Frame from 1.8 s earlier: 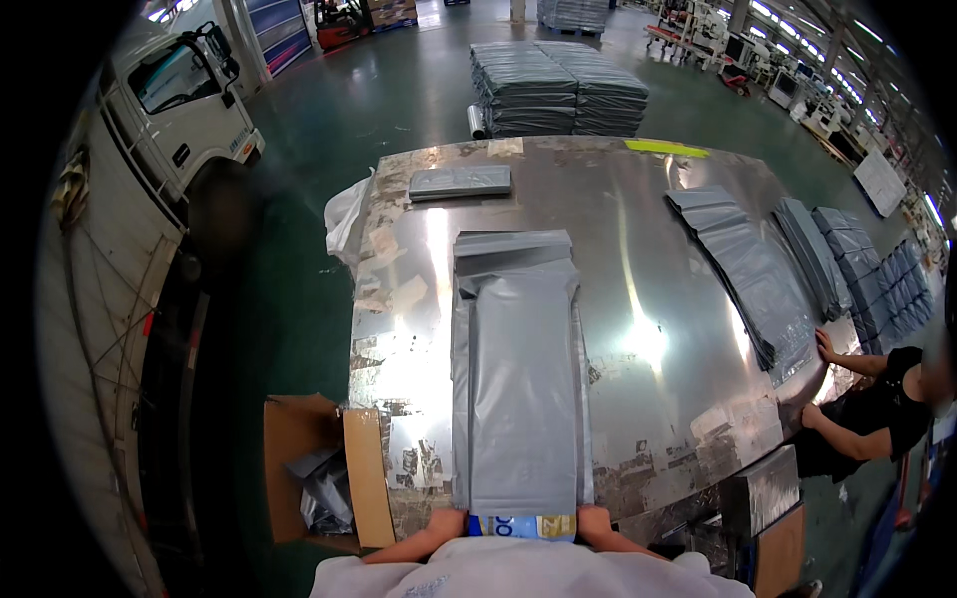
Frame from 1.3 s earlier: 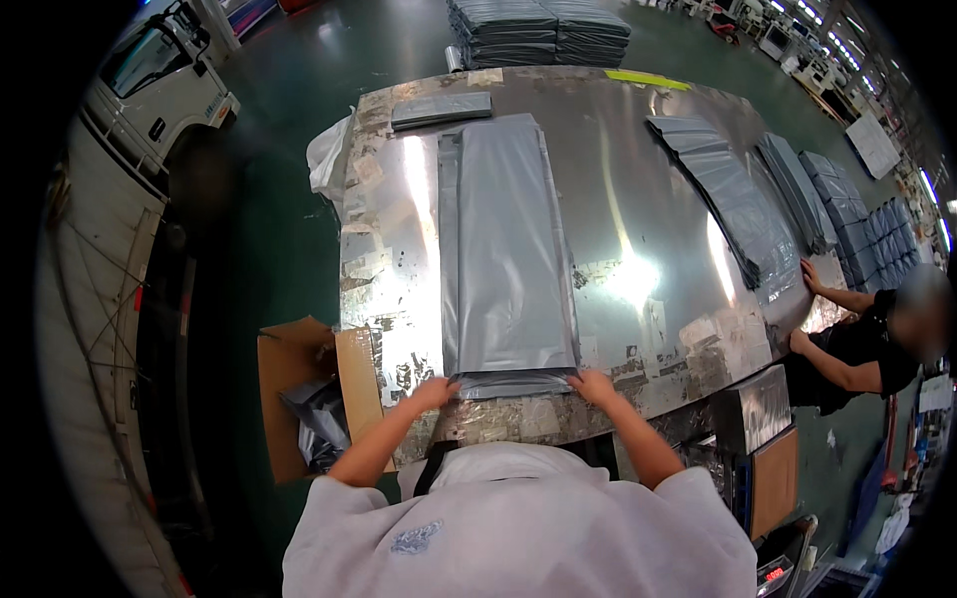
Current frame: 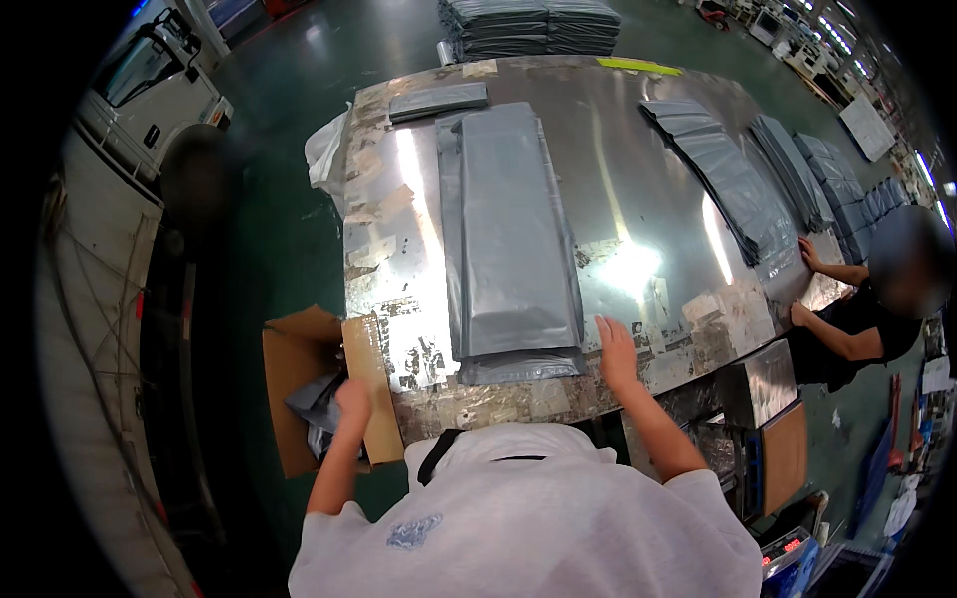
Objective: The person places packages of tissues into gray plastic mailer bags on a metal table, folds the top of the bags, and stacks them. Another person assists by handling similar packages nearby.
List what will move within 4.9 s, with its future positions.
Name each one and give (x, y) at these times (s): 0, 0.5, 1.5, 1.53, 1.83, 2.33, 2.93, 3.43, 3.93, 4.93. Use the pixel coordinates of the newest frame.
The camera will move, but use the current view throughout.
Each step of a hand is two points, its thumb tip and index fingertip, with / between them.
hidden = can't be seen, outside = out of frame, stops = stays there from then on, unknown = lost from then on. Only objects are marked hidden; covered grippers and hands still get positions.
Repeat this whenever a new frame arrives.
gray plastic mailer bag: (513, 236) (515, 217) (601, 148) (599, 146) (606, 140) stops
left hand: (369, 390)/(368, 385) (457, 335)/(462, 333) (578, 193)/(560, 187) (581, 199)/(564, 190) (523, 303)/(519, 280) (530, 293)/(524, 269) unknown
right hand: (610, 352)/(599, 329) (583, 320)/(580, 315) (660, 189)/(654, 194) (663, 188)/(661, 194) (614, 295)/(628, 283) (595, 375)/(607, 353) (586, 395)/(611, 372) (586, 392)/(611, 369) unknown

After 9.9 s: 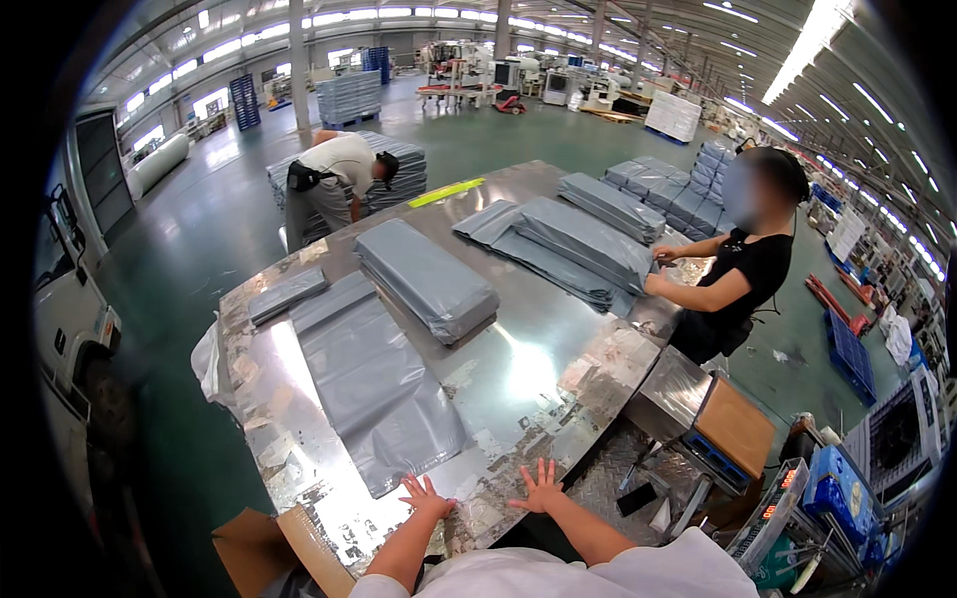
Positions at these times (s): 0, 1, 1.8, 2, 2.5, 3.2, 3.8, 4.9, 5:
gray plastic mailer bag: (374, 392) (374, 392) (374, 392) (374, 392) (377, 385) (367, 363) (356, 342) (365, 356) (359, 352)
blue tissue package: (839, 496) (839, 496) (839, 496) (739, 407) (725, 399) (480, 357) (428, 430) (463, 459) (463, 459)
left hand: (456, 501)/(424, 476) (455, 501)/(424, 476) (452, 502)/(420, 478) (448, 490)/(425, 470) (409, 418)/(395, 398) (372, 363)/(363, 350) (332, 403)/(329, 392) (370, 415)/(360, 401) (365, 408)/(358, 397)

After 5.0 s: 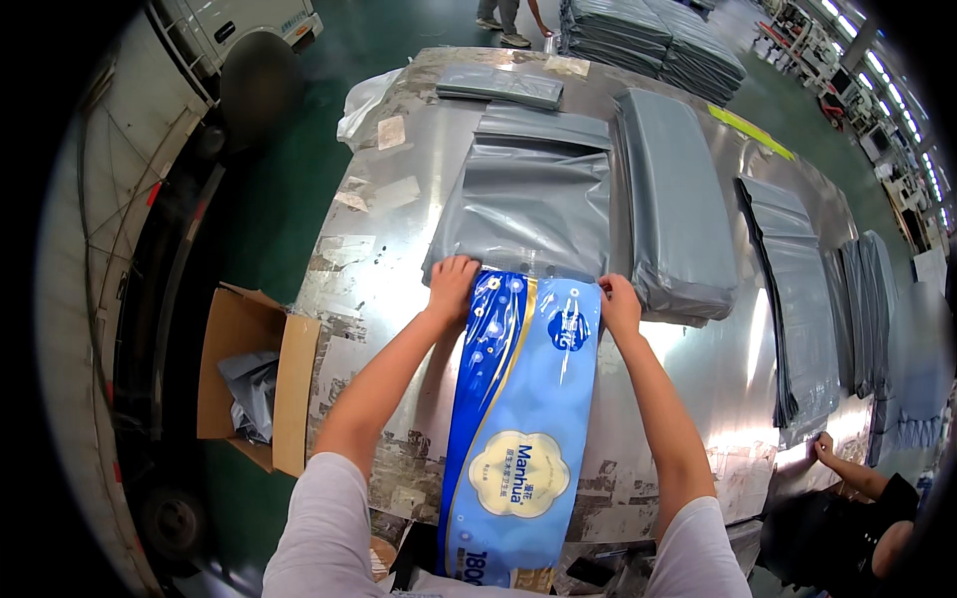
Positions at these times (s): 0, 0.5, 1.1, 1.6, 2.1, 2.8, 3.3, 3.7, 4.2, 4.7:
gray plastic mailer bag: (526, 214) (526, 240) (540, 223) (537, 265) (521, 285) (512, 298) (512, 295) (512, 296) (517, 257) (570, 231)
left hand: (475, 286)/(478, 267) (463, 302)/(460, 298) (481, 288)/(473, 271) (451, 416)/(447, 416) (439, 451)/(432, 452) (542, 470)/(542, 462) (277, 428)/(270, 427) (418, 424)/(450, 421) (432, 350)/(439, 357) (509, 332)/(505, 294)
right hand: (600, 291)/(603, 287) (599, 326)/(602, 320) (587, 337)/(591, 338) (575, 437)/(582, 433) (550, 464)/(560, 471) (547, 466)/(541, 470) (566, 473)/(563, 468) (570, 454)/(539, 437) (564, 371)/(555, 384) (630, 340)/(625, 316)

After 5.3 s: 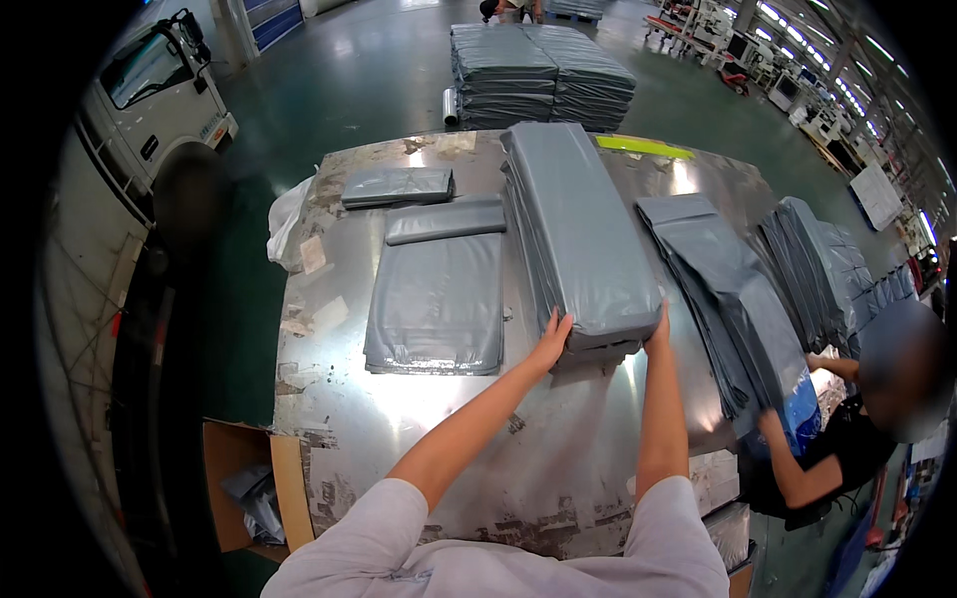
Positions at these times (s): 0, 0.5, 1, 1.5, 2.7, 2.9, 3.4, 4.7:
left hand: (574, 320)/(559, 311) (436, 511)/(443, 522) (438, 505)/(448, 522) (438, 503)/(448, 518) (454, 489)/(456, 505) (506, 520)/(499, 528) (521, 542)/(515, 543) (435, 494)/(437, 510)
right hand: (672, 301)/(653, 297) (526, 503)/(544, 482) (521, 500)/(541, 478) unknown

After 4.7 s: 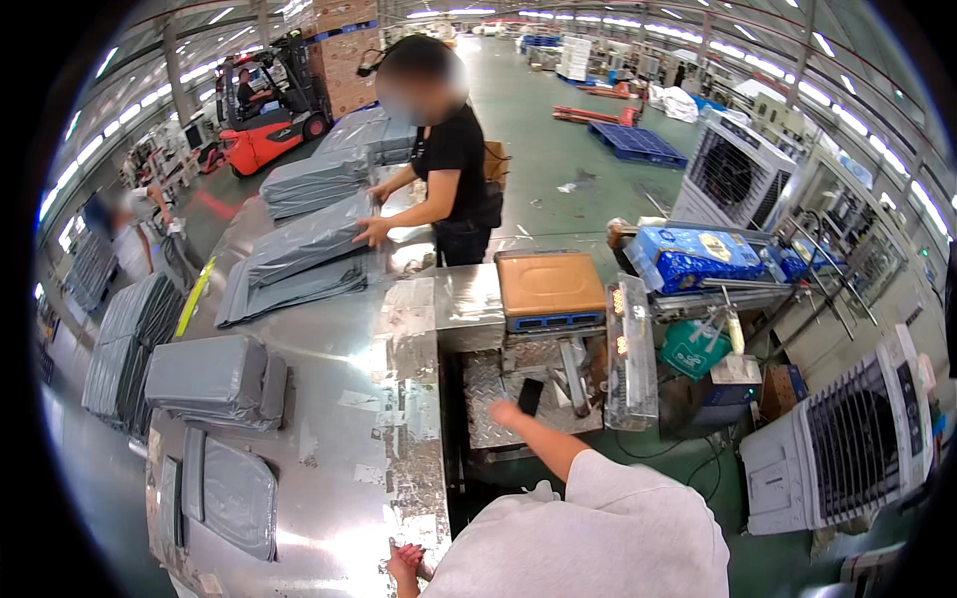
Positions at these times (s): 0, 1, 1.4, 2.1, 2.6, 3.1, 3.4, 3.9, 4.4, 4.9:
gray plastic mailer bag: (236, 496) (236, 496) (236, 496) (236, 496) (236, 496) (236, 496) (229, 498) (249, 503) (321, 516) (297, 519)
blue tissue package: (695, 257) (564, 285) (377, 403) (382, 457) (348, 527) (363, 523) (370, 516) (370, 516) (370, 516) hidden
left hand: (388, 545)/(409, 546) (402, 552)/(423, 551) (391, 524)/(401, 520) (378, 481)/(381, 482) (333, 573)/(348, 558) (268, 549)/(257, 541) (249, 545)/(243, 543) (292, 558)/(295, 560) (435, 581)/(433, 582) (421, 582)/(434, 594)
right hand: (491, 415)/(495, 413) (492, 333)/(494, 342) (358, 441)/(352, 440) (383, 407)/(390, 422) (348, 492)/(354, 494) (266, 476)/(263, 473) (246, 463)/(245, 463) (298, 473)/(303, 469) (436, 497)/(428, 492) (414, 496)/(423, 487)

